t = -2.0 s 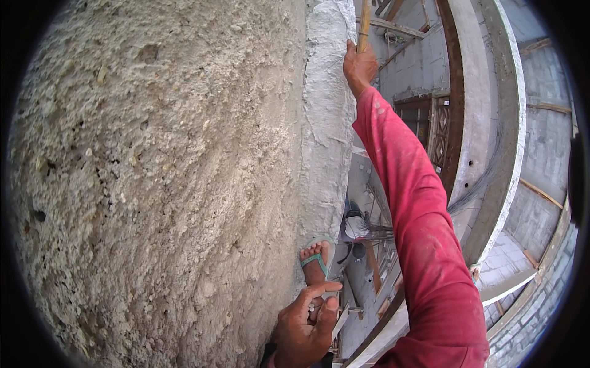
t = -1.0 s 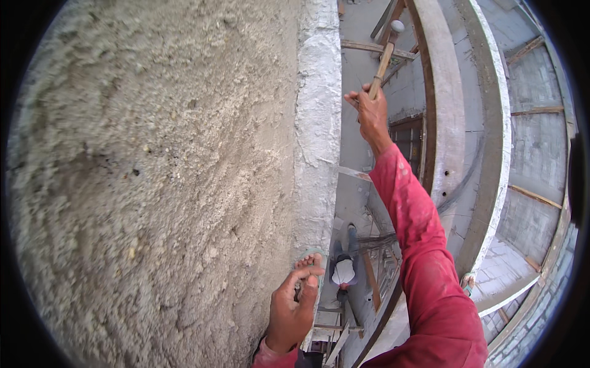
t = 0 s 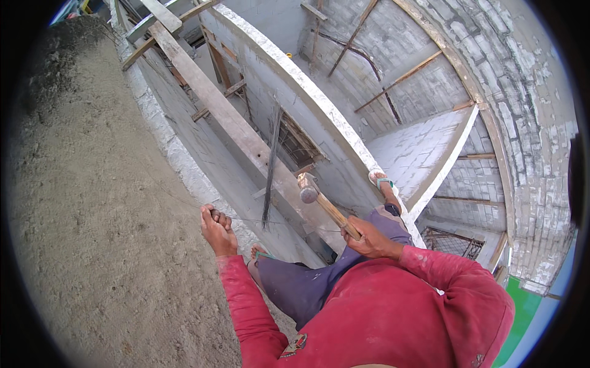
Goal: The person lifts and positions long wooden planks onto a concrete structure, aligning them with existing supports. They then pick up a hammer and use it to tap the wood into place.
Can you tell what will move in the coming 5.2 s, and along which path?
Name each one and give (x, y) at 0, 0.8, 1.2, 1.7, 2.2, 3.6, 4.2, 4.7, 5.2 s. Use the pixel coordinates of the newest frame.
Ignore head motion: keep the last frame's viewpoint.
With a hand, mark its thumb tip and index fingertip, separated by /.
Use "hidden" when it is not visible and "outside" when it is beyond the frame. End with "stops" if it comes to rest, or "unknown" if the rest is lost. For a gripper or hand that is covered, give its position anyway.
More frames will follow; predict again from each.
claw hammer with wooden handle: (329, 210) (429, 114) (455, 111) (429, 66) (419, 8) outside outside hidden outside
thin dark tie wire: (235, 219) (213, 188) (206, 190) (254, 89) (406, 97) outside outside outside hidden
left hand: (201, 207)/(211, 209) (200, 180)/(215, 191) (174, 180)/(193, 191) (224, 66)/(235, 84) (390, 54)/(400, 106) outside outside unknown
right hand: (345, 236)/(345, 234) (423, 125)/(423, 126) (444, 113)/(442, 121) (424, 69)/(426, 76) (415, 11)/(418, 18) outside outside unknown

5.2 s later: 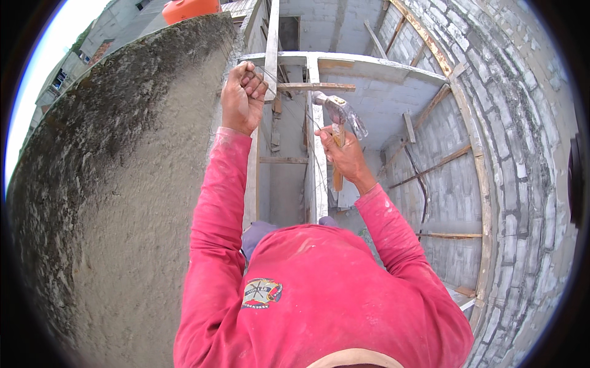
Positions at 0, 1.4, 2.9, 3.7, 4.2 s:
claw hammer with wooden handle: (338, 135) (320, 119) (328, 151) (322, 152) (320, 165)
thin dark tie wire: (295, 101) (299, 123) (298, 166) (296, 156) (300, 167)
small bunch of nails: hidden (277, 126) hidden (271, 168) (269, 163)
left hand: (243, 62)/(249, 68) (285, 111)/(297, 124) (285, 166)/(291, 164) (288, 157)/(293, 158) (287, 149)/(295, 153)
right hand: (322, 133)/(318, 137) (305, 123)/(302, 115) (309, 151)/(306, 151) (301, 155)/(300, 148) (313, 162)/(309, 146)

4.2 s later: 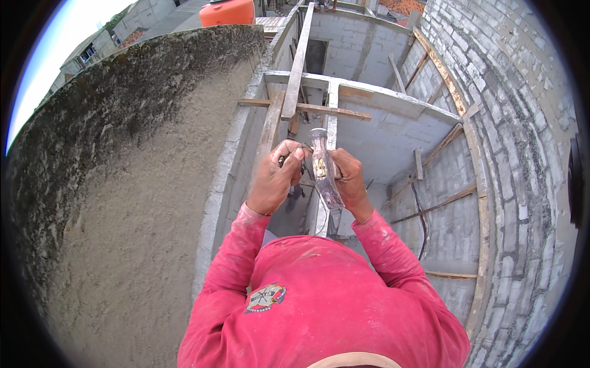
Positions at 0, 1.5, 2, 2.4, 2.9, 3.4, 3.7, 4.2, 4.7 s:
claw hammer with wooden handle: (326, 173) (351, 169) (346, 181) (346, 187) (344, 169) (353, 177) (343, 174) (339, 181) (344, 180)
thin dark tie wire: (308, 170) (327, 188) (322, 193) (332, 204) (327, 188) (335, 191) (323, 174) (321, 174) (325, 191)
small bunch of nails: (281, 161) (303, 177) (297, 174) (311, 190) (304, 178) (302, 168) (297, 163) (298, 174) (305, 187)
left hand: (299, 151)/(305, 157) (324, 169)/(325, 185) (316, 165)/(319, 179) (329, 182)/(328, 185) (323, 171)/(321, 176) (319, 157)/(319, 159) (314, 152)/(316, 161) (312, 162)/(312, 164) (323, 180)/(322, 186)
right hand: (320, 169)/(318, 153) (334, 169)/(334, 172) (328, 179)/(329, 190) (336, 191)/(340, 183) (327, 173)/(325, 181) (341, 176)/(341, 169) (330, 177)/(327, 177) (331, 184)/(334, 175) (339, 182)/(344, 176)

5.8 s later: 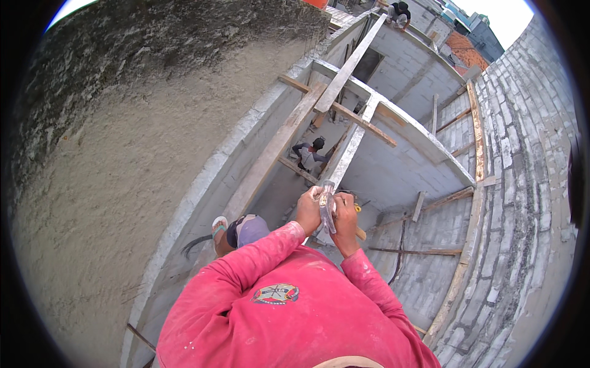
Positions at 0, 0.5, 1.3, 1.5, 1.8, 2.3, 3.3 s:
claw hammer with wooden handle: (335, 212) (332, 218) (350, 221) (353, 220) (352, 221) (344, 224) (359, 240)
thin dark tie wire: hidden hidden (348, 242) (350, 246) (340, 214) (331, 207) (354, 214)
small bunch of nails: hidden hidden (324, 208) (331, 207) (328, 208) (315, 203) (339, 209)
left hand: (328, 198)/(327, 194) (323, 205)/(322, 203) (341, 204)/(338, 205) (346, 207)/(343, 205) (342, 210)/(339, 208) (328, 198)/(323, 201) (354, 211)/(351, 210)
right hand: (330, 209)/(333, 197) (325, 214)/(327, 206) (345, 206)/(341, 205) (349, 208)/(344, 206) (348, 209)/(340, 211) (340, 220)/(346, 208) (357, 224)/(348, 220)

